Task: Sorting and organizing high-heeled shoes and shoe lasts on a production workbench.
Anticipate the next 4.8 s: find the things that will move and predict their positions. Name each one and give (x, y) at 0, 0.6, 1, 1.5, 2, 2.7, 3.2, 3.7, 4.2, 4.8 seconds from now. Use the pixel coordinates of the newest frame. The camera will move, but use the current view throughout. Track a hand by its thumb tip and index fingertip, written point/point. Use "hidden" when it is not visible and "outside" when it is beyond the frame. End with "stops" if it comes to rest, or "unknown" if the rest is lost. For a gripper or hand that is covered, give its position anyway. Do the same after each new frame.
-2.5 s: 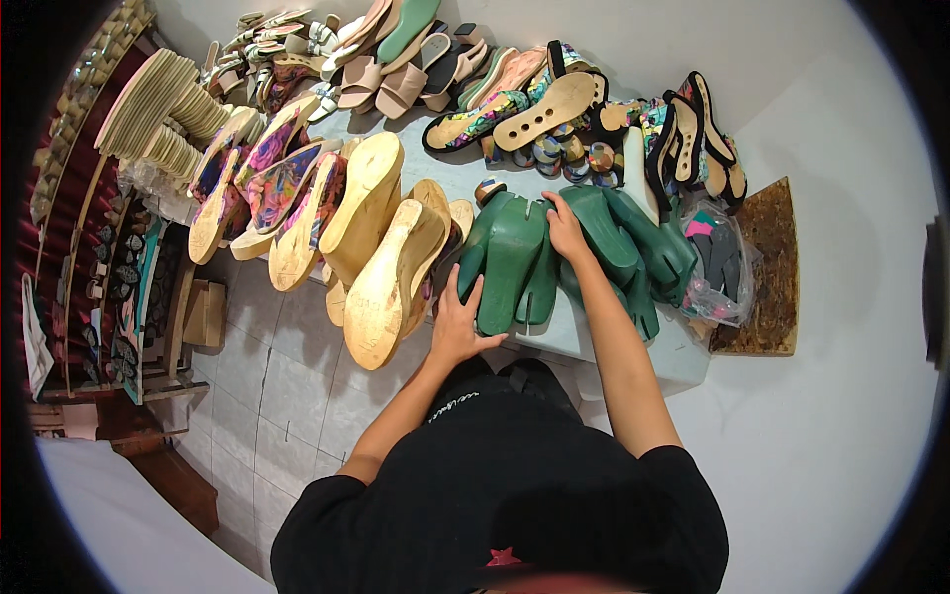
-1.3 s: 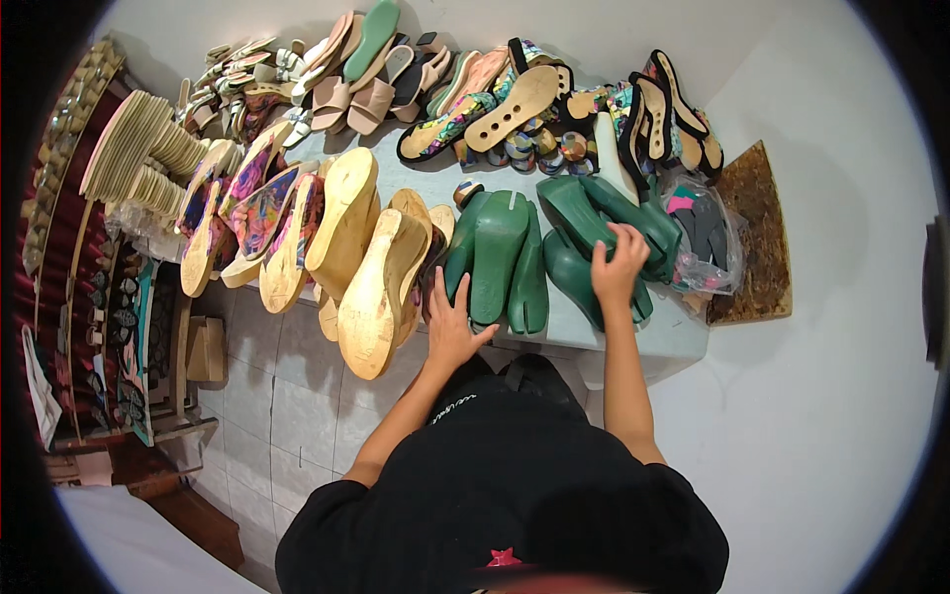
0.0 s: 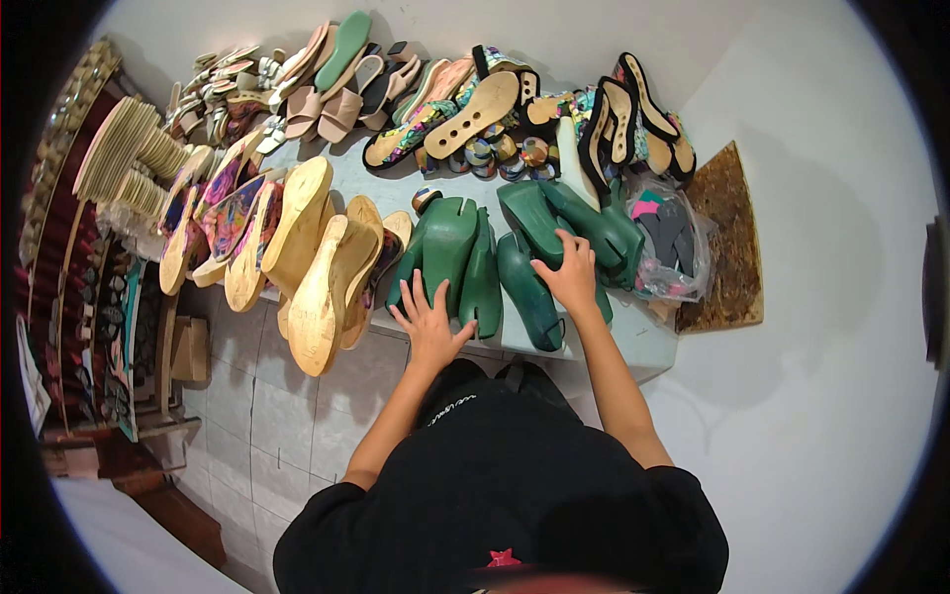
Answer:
green plastic shoe last: (537, 226) (544, 212) (618, 195) (633, 205) (627, 209) (627, 209) (627, 209) (627, 209) (627, 209) (639, 199)
dark green shoe last with string: (527, 291) (527, 291) (527, 291) (527, 291) (527, 291) (521, 284) (518, 283) (517, 281) (520, 329) (520, 329)
left hand: (472, 323)/(444, 282) (484, 322)/(463, 292) (473, 302)/(450, 271) (443, 291)/(415, 263) (451, 315)/(429, 284) (473, 344)/(485, 308) (464, 349)/(483, 328) (469, 350)/(482, 322) (475, 315)/(476, 292) (481, 302)/(480, 283)
right hand: (539, 262)/(566, 229) (553, 222)/(561, 198) (637, 218)/(633, 209) (648, 213)/(649, 217) (597, 244)/(630, 237) (519, 313)/(540, 272) (513, 316)/(538, 276) (507, 315)/(535, 277) (592, 245)/(631, 221) (640, 208)/(659, 189)

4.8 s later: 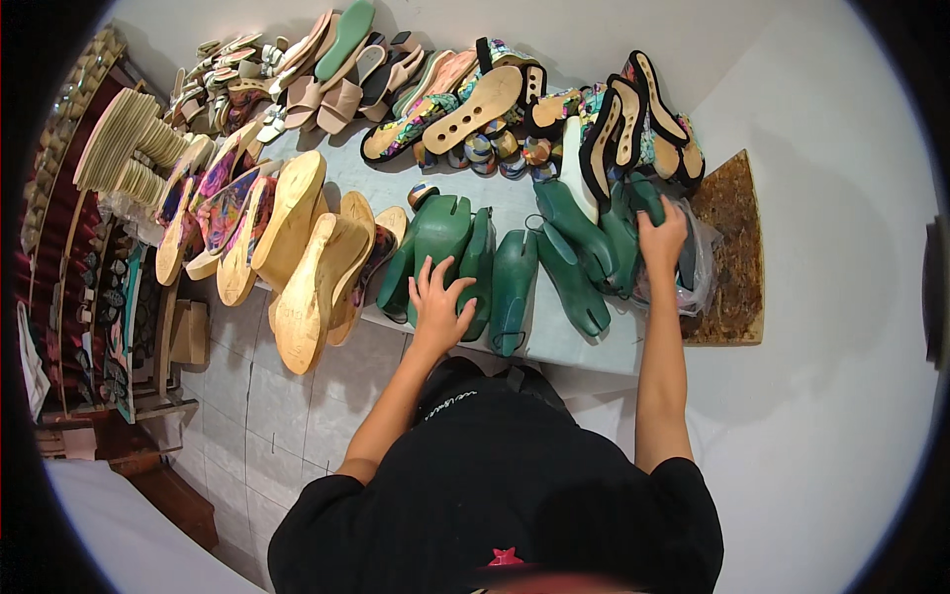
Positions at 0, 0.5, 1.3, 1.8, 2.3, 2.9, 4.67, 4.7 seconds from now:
green plastic shoe last: (641, 205) (586, 234) (504, 267) (505, 266) (506, 265) (511, 252) stops
green split-toe shoe last with string: (572, 281) (572, 281) (572, 281) (572, 281) (572, 281) (565, 272) (551, 306) (551, 306)
left hand: (472, 304)/(472, 284) (528, 325)/(506, 257) (493, 302)/(476, 265) (494, 298)/(477, 259) (493, 303)/(475, 271) (513, 305)/(490, 253) (505, 313)/(477, 261) (504, 313)/(475, 262)
right hand: (642, 214)/(663, 195) (612, 186)/(630, 183) (498, 215)/(515, 193) (497, 212)/(518, 197) (527, 211)/(548, 202) (557, 293)/(583, 264) (578, 247)/(610, 232) (577, 246)/(607, 230)

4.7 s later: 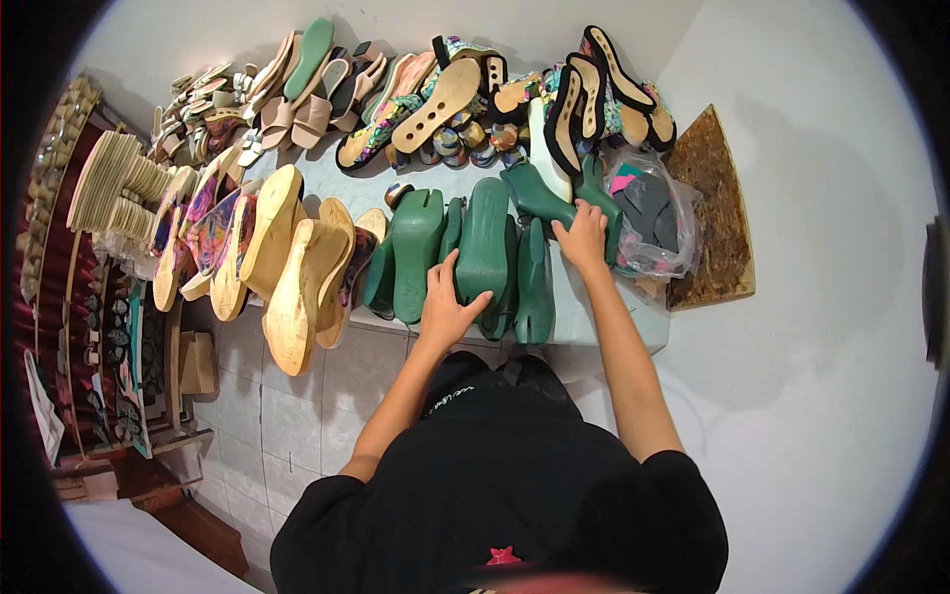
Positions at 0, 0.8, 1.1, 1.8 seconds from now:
green split-toe shoe last: (540, 200) (555, 186) (574, 231) (527, 241)
right hand: (555, 223)/(583, 203) (567, 221)/(587, 200) (593, 254)/(587, 238) (515, 291)/(539, 244)

